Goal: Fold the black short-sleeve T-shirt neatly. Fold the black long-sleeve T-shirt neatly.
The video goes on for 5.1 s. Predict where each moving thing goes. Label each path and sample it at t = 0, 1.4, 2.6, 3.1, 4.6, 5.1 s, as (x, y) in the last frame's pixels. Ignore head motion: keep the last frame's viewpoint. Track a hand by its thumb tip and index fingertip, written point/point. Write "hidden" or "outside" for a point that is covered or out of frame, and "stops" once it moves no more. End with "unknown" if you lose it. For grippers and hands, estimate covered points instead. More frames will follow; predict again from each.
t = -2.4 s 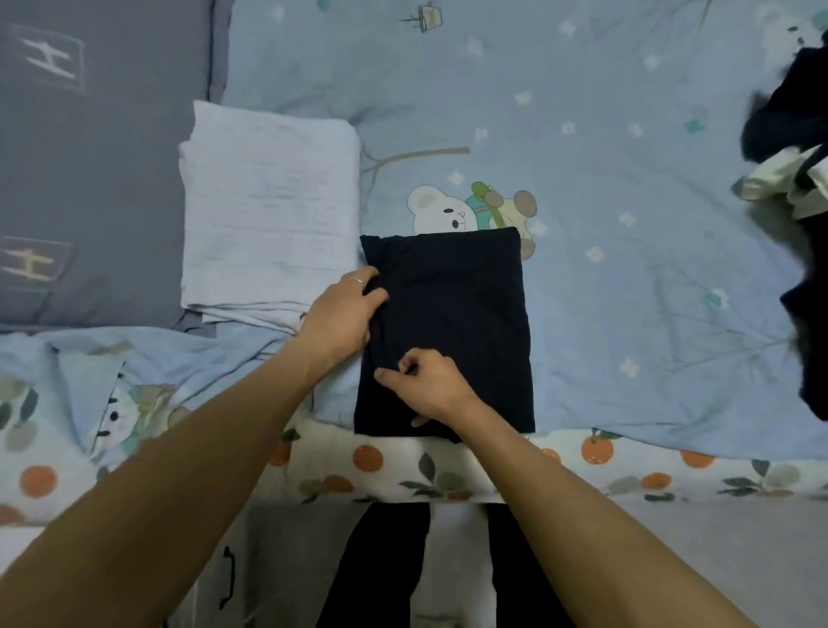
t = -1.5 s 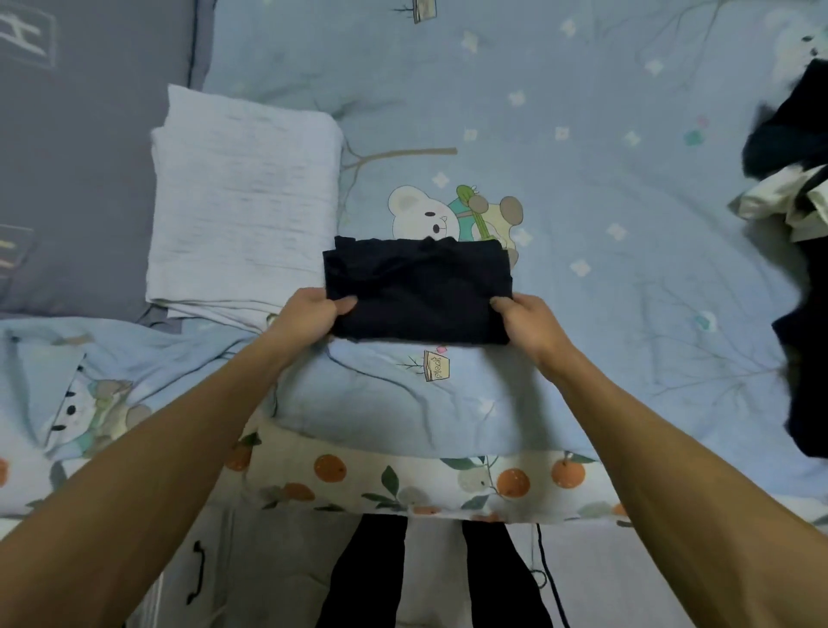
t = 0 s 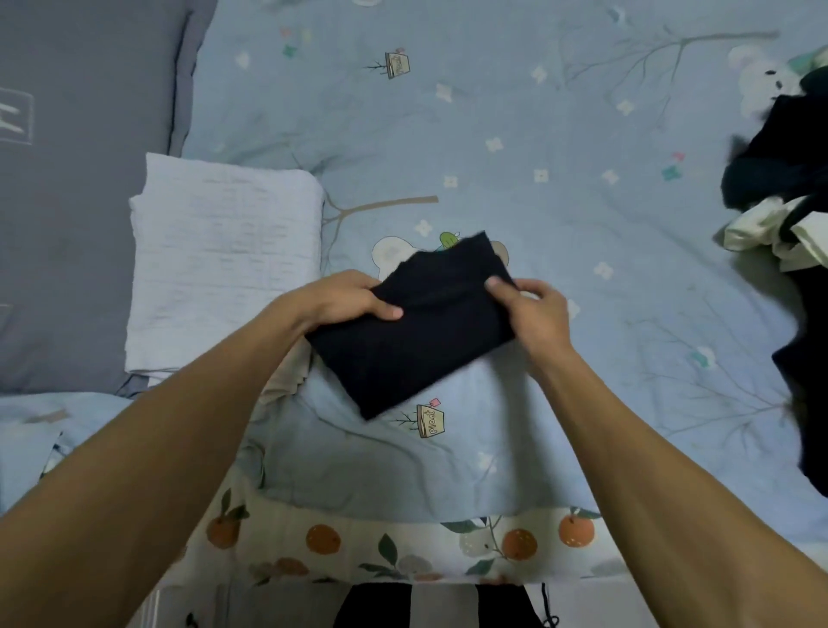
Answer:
black short-sleeve T-shirt: (417, 324) (230, 286) stops
left hand: (397, 317)/(397, 312) (96, 418)/(106, 402) outside outside unknown
right hand: (487, 280)/(496, 290) (246, 380)/(244, 364) outside outside outside outside

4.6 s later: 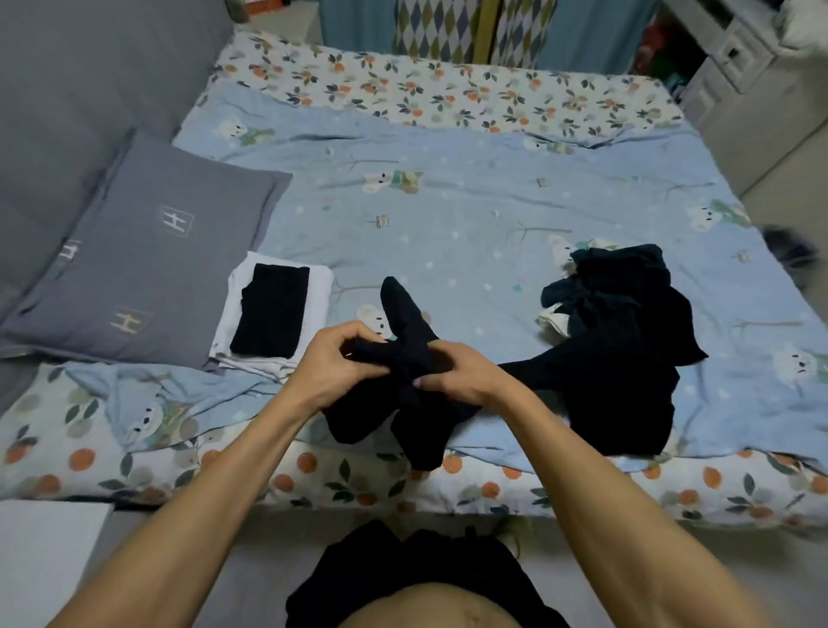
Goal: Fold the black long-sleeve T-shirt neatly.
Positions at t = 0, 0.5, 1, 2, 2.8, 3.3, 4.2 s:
black long-sleeve T-shirt with white logo: (404, 382) (399, 400) (396, 402) (462, 339) (419, 301) (413, 313) (421, 347)
left hand: (388, 369)/(385, 352) (352, 389)/(360, 380) (343, 384)/(350, 372) (499, 243)/(478, 244) (384, 184)/(393, 186) (379, 187)/(384, 228) (388, 302)/(385, 309)
right hand: (416, 381)/(419, 361) (452, 348)/(446, 349) (441, 374)/(426, 363) (538, 265)/(534, 250) (471, 269)/(459, 223) (482, 248)/(483, 246) (443, 271)/(459, 277)

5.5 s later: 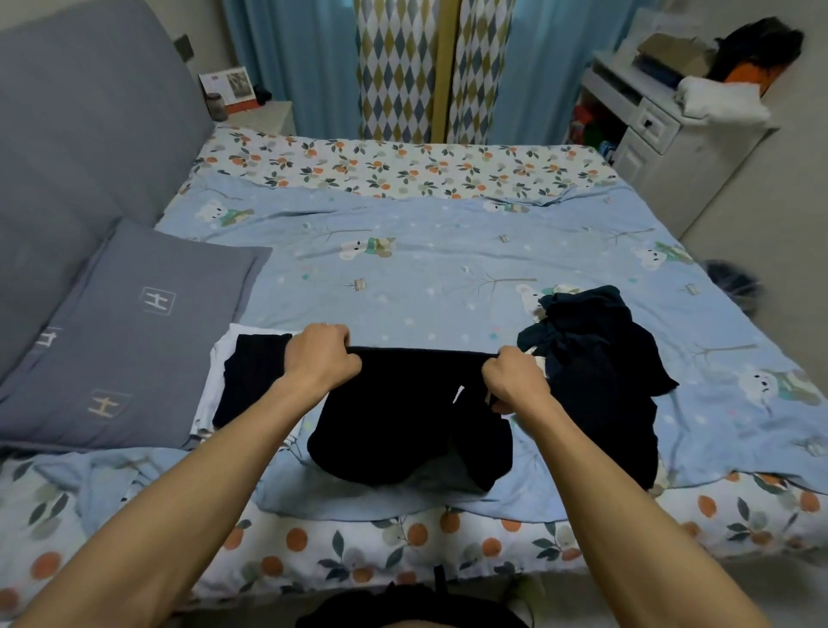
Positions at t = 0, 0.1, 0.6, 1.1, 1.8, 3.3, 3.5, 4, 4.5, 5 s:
black long-sleeve T-shirt with white logo: (411, 412) (412, 417) (398, 418) (422, 433) outside outside outside (444, 492) (419, 410) (417, 416)
left hand: (343, 360)/(340, 355) (344, 372)/(338, 380) (316, 391)/(325, 386) (330, 432)/(338, 434) (380, 617)/(392, 561) outside outside (313, 367)/(321, 375) (357, 304)/(346, 310) (384, 334)/(374, 327)
right hand: (500, 372)/(496, 378) (497, 375)/(489, 378) (502, 398)/(497, 397) (517, 425)/(518, 424) outside outside outside (537, 360)/(549, 373) (469, 300)/(482, 306) (442, 340)/(450, 331)

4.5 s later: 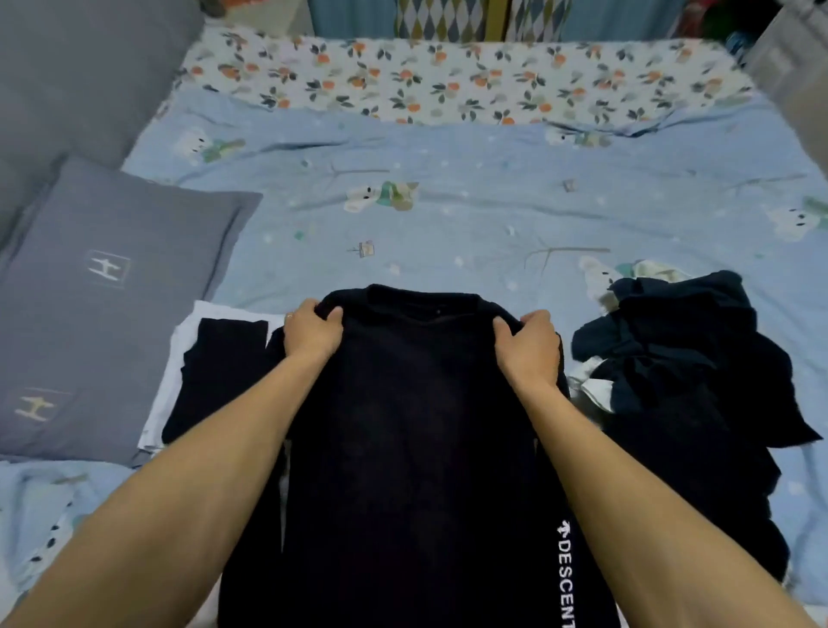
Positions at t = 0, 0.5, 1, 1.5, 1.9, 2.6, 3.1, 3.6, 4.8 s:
black long-sleeve T-shirt with white logo: (411, 479) (424, 441) (426, 425) (424, 450) (456, 448) (466, 444) (447, 453) (417, 463) (437, 461)
left hand: (337, 307)/(324, 313) (391, 326)/(380, 314) (401, 325)/(388, 306) (485, 380)/(493, 358) (524, 332)/(518, 330) (540, 356)/(540, 340) (538, 396)/(546, 400) (432, 408)/(421, 423) (535, 357)/(522, 364)
right hand: (502, 316)/(522, 323) (465, 339)/(478, 326) (466, 343)/(474, 320) (537, 418)/(545, 378) (562, 351)/(562, 358) (600, 421)/(601, 425) (571, 388)/(560, 406) (503, 441)/(507, 444) (561, 447)/(562, 441)

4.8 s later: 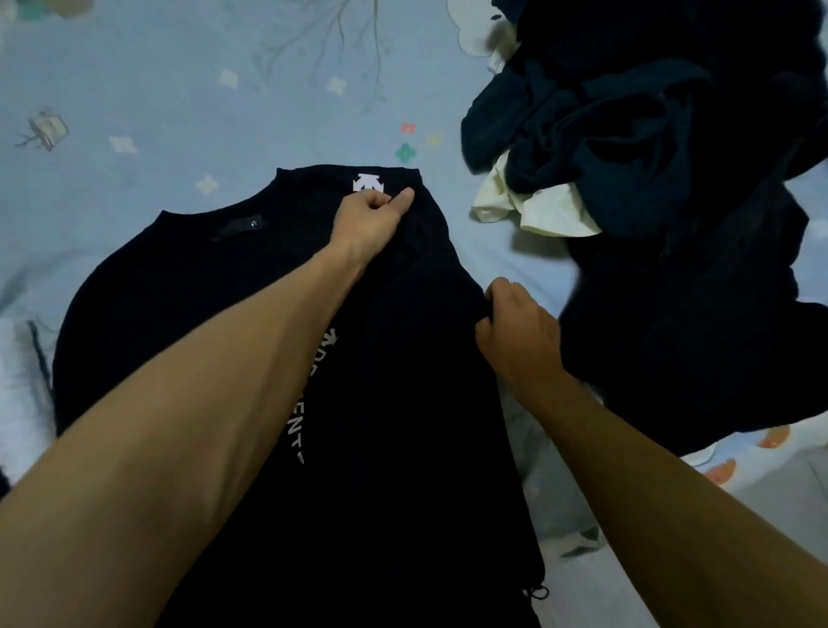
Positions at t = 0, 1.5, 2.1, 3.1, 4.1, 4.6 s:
black long-sleeve T-shirt with white logo: (317, 434) (299, 423) (297, 436) (281, 449) (280, 439) outside
left hand: (412, 194)/(398, 215) (284, 361)/(273, 370) (236, 500)/(240, 504) (226, 580)/(200, 592) outside outside
right hand: (495, 320)/(495, 309) (348, 433)/(355, 437) (327, 424)/(339, 441) (295, 528)/(316, 498) (187, 624)/(201, 625) outside

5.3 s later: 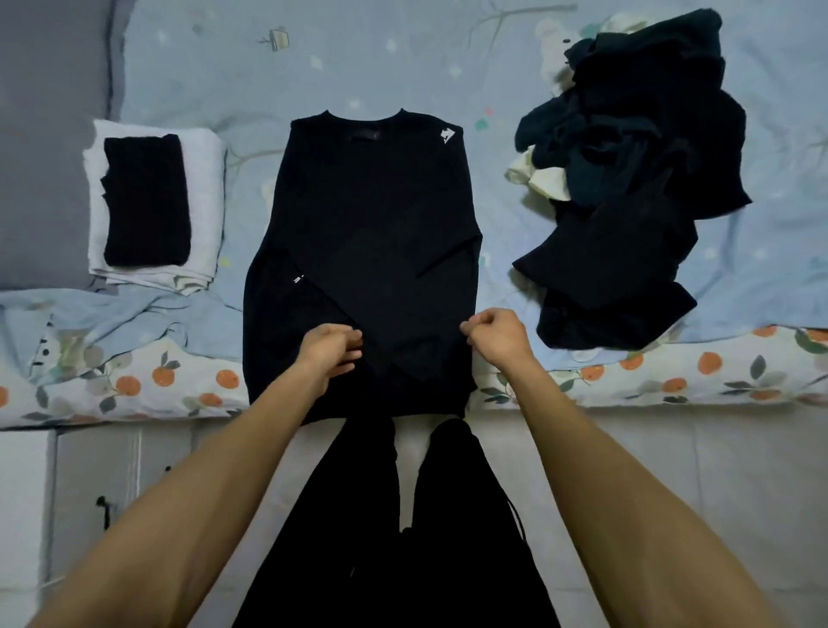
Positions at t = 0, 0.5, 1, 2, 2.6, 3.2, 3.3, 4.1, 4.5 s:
black long-sleeve T-shirt with white logo: (370, 265) (375, 260) (362, 267) (365, 259) (365, 259) (358, 270) (350, 264) (349, 257) (358, 233)
left hand: (357, 333)/(356, 331) (290, 264)/(276, 224) (257, 239)/(251, 208) (331, 282)/(330, 252) (320, 371)/(306, 348) (261, 410)/(262, 405) (253, 413)/(253, 406) (216, 373)/(219, 372) (216, 234)/(216, 232)
right hand: (464, 324)/(467, 331) (359, 223)/(362, 228) (281, 158)/(292, 157) (362, 281)/(362, 253) (393, 365)/(384, 329) (381, 423)/(371, 372) (388, 418)/(377, 372) (415, 386)/(411, 379) (419, 220)/(417, 218)

